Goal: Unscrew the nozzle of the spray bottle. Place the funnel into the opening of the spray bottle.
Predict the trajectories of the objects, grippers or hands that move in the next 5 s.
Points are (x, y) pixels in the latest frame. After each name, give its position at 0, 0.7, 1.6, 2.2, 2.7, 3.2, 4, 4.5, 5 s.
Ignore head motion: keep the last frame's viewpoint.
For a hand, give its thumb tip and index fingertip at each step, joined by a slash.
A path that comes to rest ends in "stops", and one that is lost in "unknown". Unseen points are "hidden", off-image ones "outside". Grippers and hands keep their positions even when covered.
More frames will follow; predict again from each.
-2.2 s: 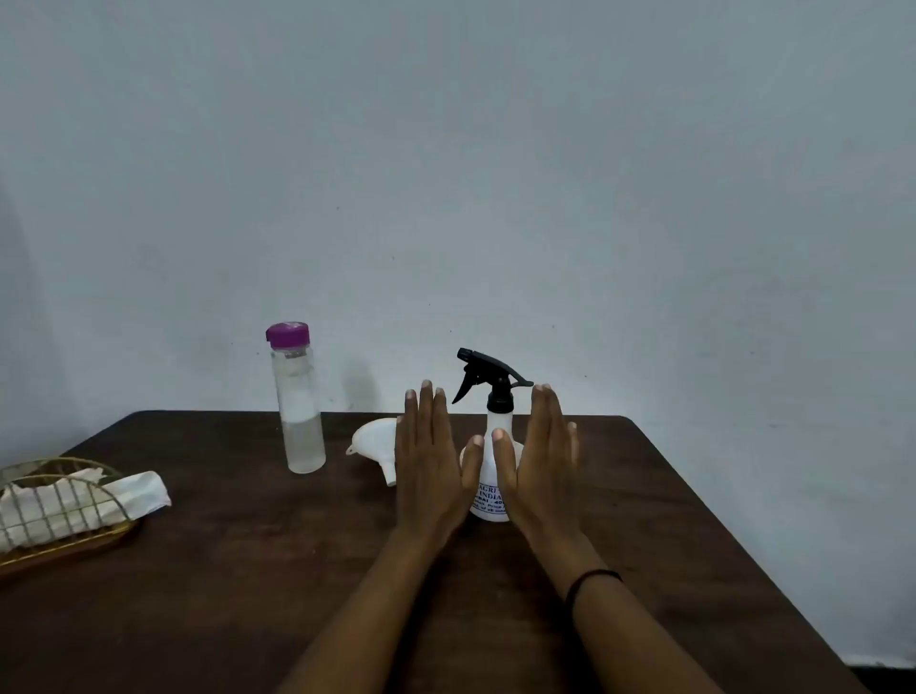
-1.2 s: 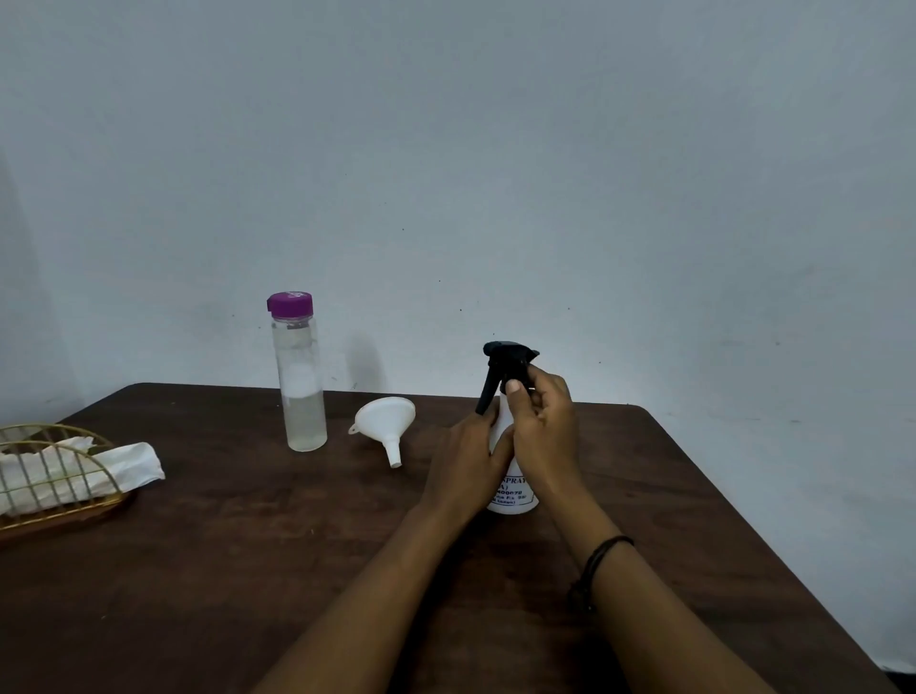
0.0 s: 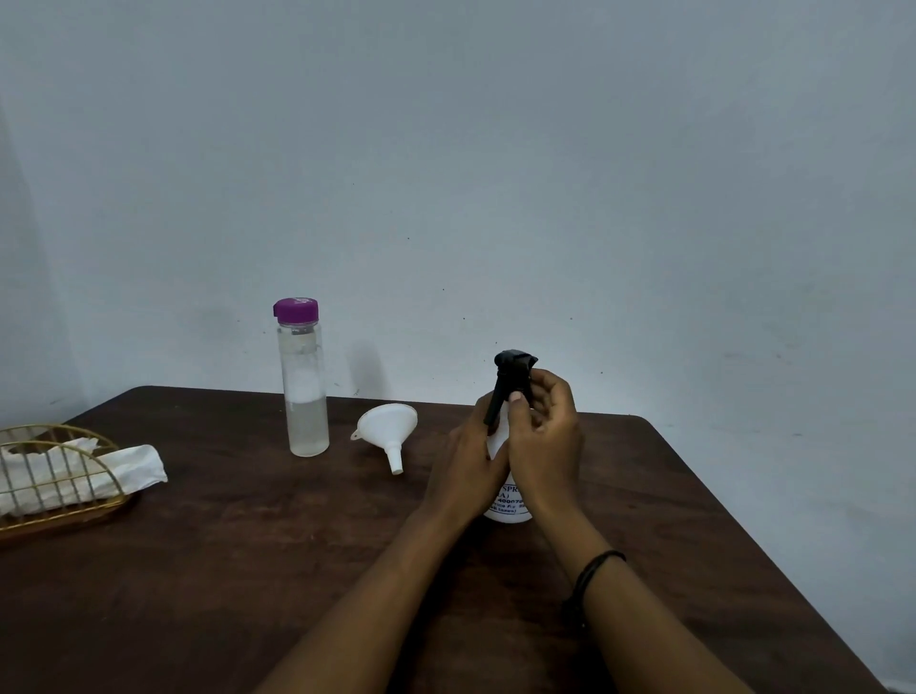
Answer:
black trigger spray nozzle: (514, 371) (515, 372) (515, 371) (518, 366) (555, 313) (713, 260) (593, 461) (587, 471) (587, 471)
left hand: (515, 423)/(513, 404) (514, 431)/(514, 404) (516, 431)/(505, 386) (515, 435)/(503, 400) (521, 435)/(505, 400) (523, 436)/(511, 416) (521, 437)/(512, 420) (485, 404)/(489, 416) (375, 420)/(379, 411)
right hand: (518, 393)/(526, 372) (505, 391)/(521, 376) (504, 392)/(512, 374) (507, 388)/(515, 368) (541, 336)/(557, 309) (678, 281)/(703, 266) (587, 474)/(619, 472) (558, 369)/(570, 385) (414, 414)/(404, 403)

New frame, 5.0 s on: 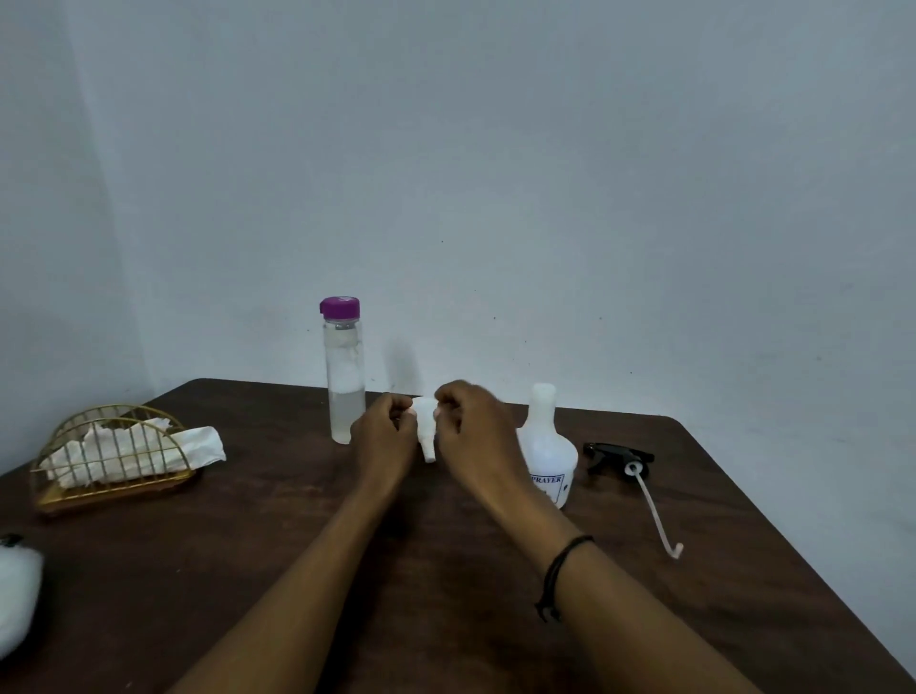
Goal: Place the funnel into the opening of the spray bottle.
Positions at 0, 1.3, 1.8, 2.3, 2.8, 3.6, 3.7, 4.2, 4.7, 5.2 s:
white plastic funnel: (425, 421) (428, 430) (445, 376) (501, 320) (546, 337) (545, 341) (546, 343) (541, 362) stops
left hand: (408, 413)/(411, 405) (384, 428)/(405, 423) (401, 362)/(422, 356) (452, 318)/(458, 300) (500, 337)/(504, 316) (501, 338)/(503, 314) (499, 338)/(504, 317) (496, 355)/(505, 338) (482, 361)/(481, 330) (337, 368)/(333, 362)
right hand: (445, 406)/(435, 396) (429, 476)/(431, 466) (444, 400)/(458, 398) (506, 347)/(547, 284) (546, 362)/(579, 310) (540, 373)/(571, 322) (538, 380)/(568, 327) (542, 400)/(564, 336) (584, 365)/(599, 328) (476, 351)/(473, 366)

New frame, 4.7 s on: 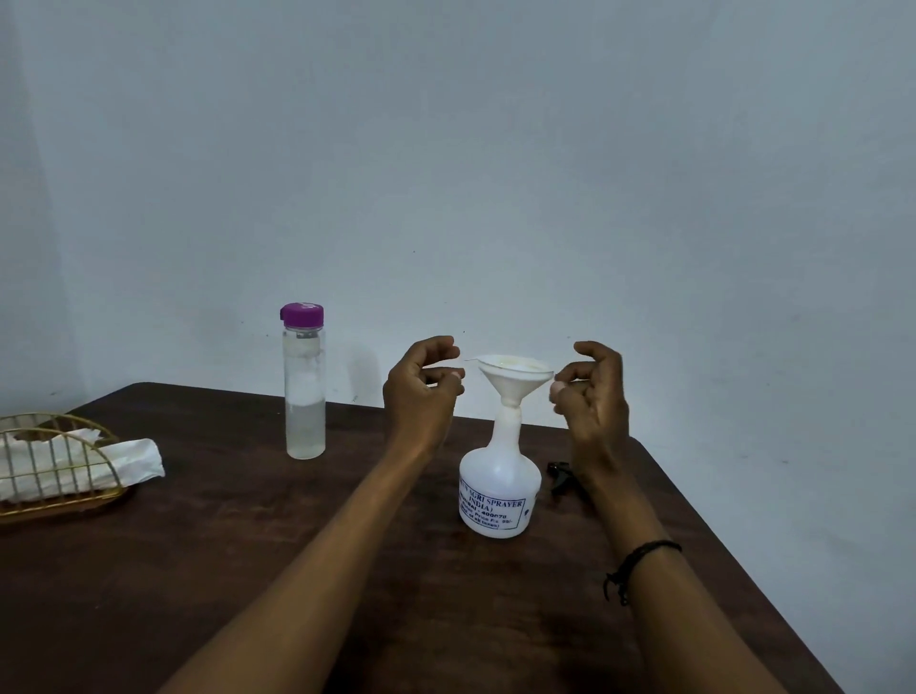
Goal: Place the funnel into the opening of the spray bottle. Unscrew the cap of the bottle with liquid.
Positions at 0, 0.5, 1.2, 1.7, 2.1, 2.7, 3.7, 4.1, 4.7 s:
tall clear bottle: (305, 392) (305, 392) (310, 391) (338, 416) (371, 472) (389, 486) (409, 499) stops
purple bottle cap: (302, 315) (302, 315) (313, 315) (341, 331) (380, 362) (398, 378) (422, 388) stops
left hand: (452, 374)/(452, 342) (299, 375)/(294, 369) (331, 424)/(302, 404) (360, 456)/(339, 422) (390, 515)/(385, 460) (423, 481)/(401, 433) (443, 503)/(432, 439) (447, 502)/(431, 431) (442, 502)/(426, 441)
right hand: (556, 384)/(572, 347) (449, 366)/(445, 381) (352, 481)/(352, 485) (363, 468)/(365, 454) (363, 430)/(417, 362) (369, 391)/(409, 358) (391, 411)/(395, 368) (390, 403)/(404, 354) (379, 390)/(430, 333)

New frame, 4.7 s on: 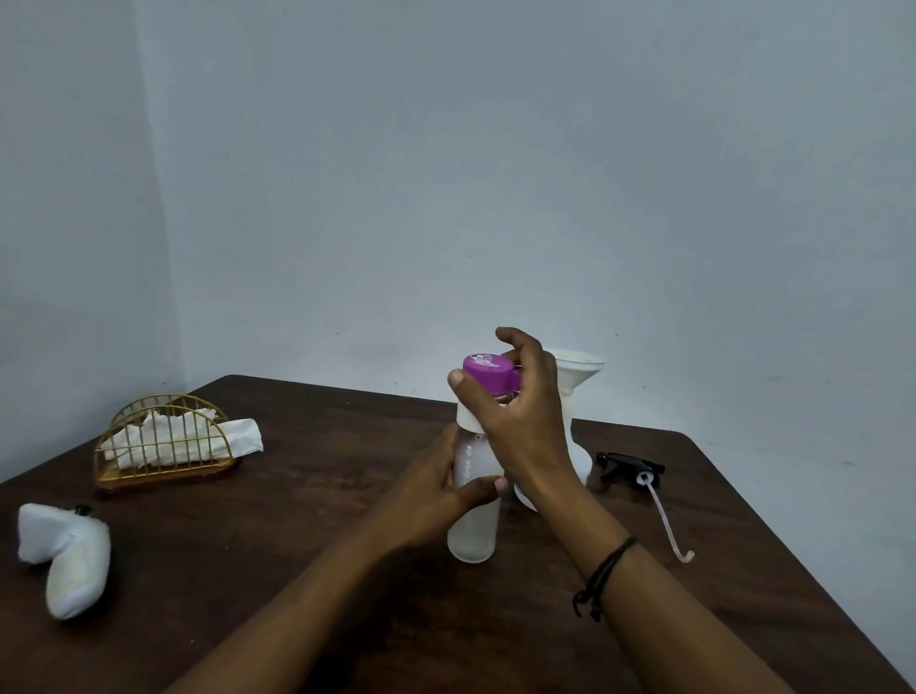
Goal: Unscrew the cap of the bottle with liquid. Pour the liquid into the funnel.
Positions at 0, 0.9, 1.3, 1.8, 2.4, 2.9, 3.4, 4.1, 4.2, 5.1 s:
white labeled spray bottle: (572, 459) (572, 459) (572, 459) (572, 459) (572, 459) (572, 459) (572, 459) (553, 466) (553, 466) (532, 487)
purple bottle cap: (490, 373) (490, 371) (491, 369) (492, 368) (483, 359) (629, 295) (631, 499) (618, 502) stops
right hand: (457, 375)/(496, 328) (467, 380)/(495, 336) (478, 369)/(499, 328) (478, 374)/(495, 341) (484, 370)/(498, 351) (626, 300)/(655, 287) (617, 487)/(632, 487) (548, 451)/(571, 416) (542, 457)/(555, 435) (536, 475)/(546, 438)

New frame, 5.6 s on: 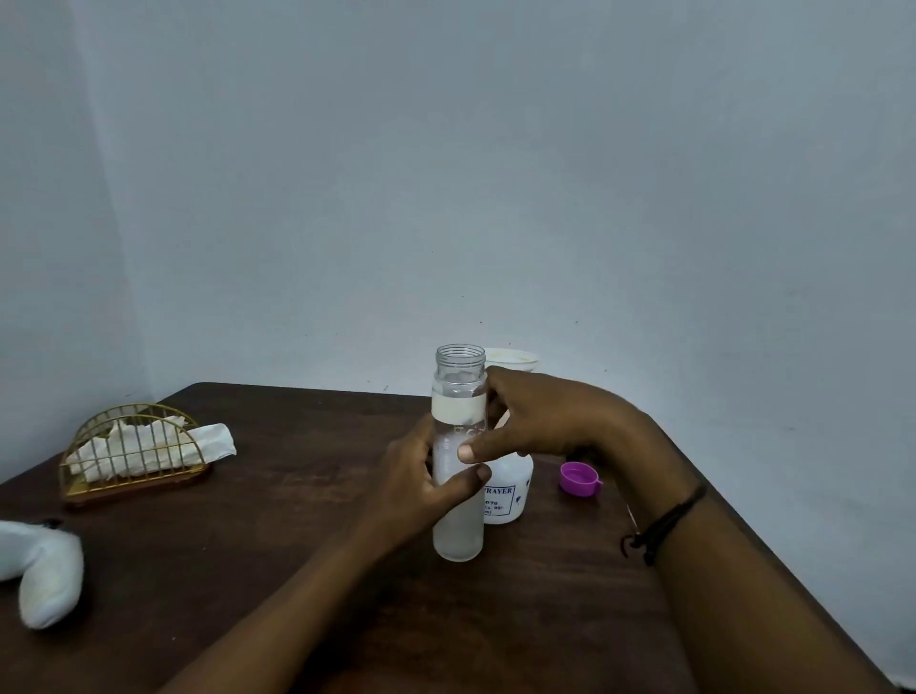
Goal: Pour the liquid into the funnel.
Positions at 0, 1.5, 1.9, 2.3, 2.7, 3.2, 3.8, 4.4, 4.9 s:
tall clear bottle: (458, 451) (600, 364) (613, 363) (628, 349) (631, 342) (631, 340) (633, 335) (624, 317) (618, 293)
left hand: (481, 467)/(468, 425) (457, 345)/(458, 368) stops
right hand: (458, 456)/(461, 419) (575, 379)/(567, 328) (585, 369)/(568, 318) (597, 359)/(568, 306) (600, 356)/(564, 305) (596, 357)/(562, 306) (604, 364)/(565, 311) (612, 359)/(558, 310) (604, 340)/(552, 297)

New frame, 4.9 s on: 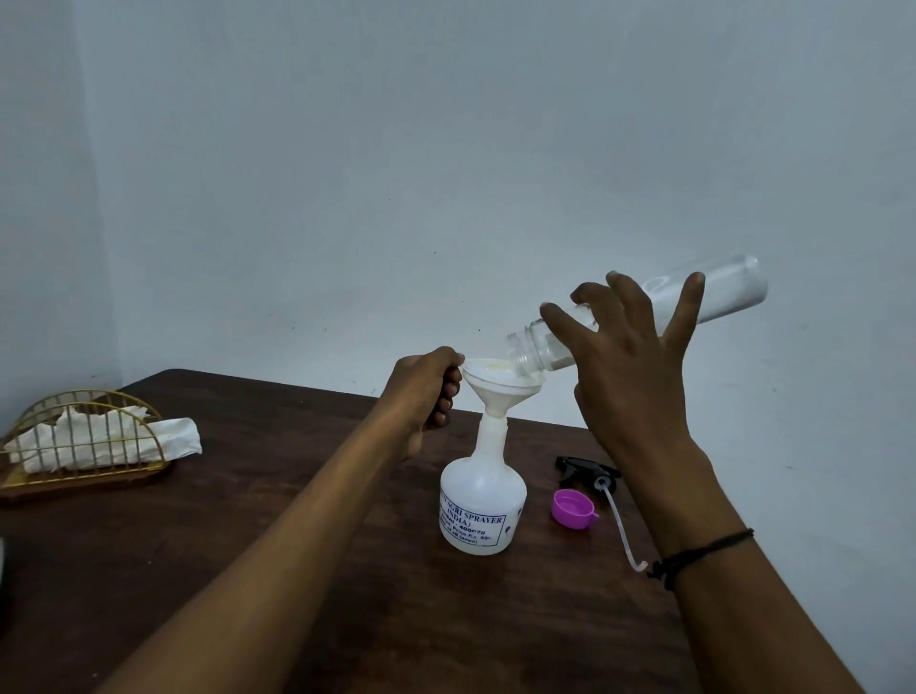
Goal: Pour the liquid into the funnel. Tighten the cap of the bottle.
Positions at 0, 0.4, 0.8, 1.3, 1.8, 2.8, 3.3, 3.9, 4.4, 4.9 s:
tall clear bottle: (640, 313) (643, 302) (639, 312) (640, 368) (530, 401) (392, 444) (399, 460) (418, 466) (412, 480) (410, 476)
purple bottle cap: (574, 508) (574, 508) (574, 508) (574, 508) (574, 508) (574, 508) (536, 449) (460, 332) (436, 365) (420, 356)
left hand: (460, 360)/(454, 377) (459, 360)/(455, 378) (458, 360)/(454, 380) (449, 345)/(451, 382) (435, 295)/(440, 331) (416, 411)/(400, 388) (425, 430)/(406, 406) (450, 439)/(432, 398) (452, 442)/(428, 402) (443, 432)/(425, 393)
right hand: (620, 364)/(566, 311) (621, 353)/(568, 306) (615, 359)/(564, 314) (612, 377)/(584, 321) (509, 367)/(523, 336) (551, 485)/(578, 475) (569, 469)/(571, 454) (471, 327)/(495, 334) (422, 377)/(443, 354) (452, 337)/(454, 341)

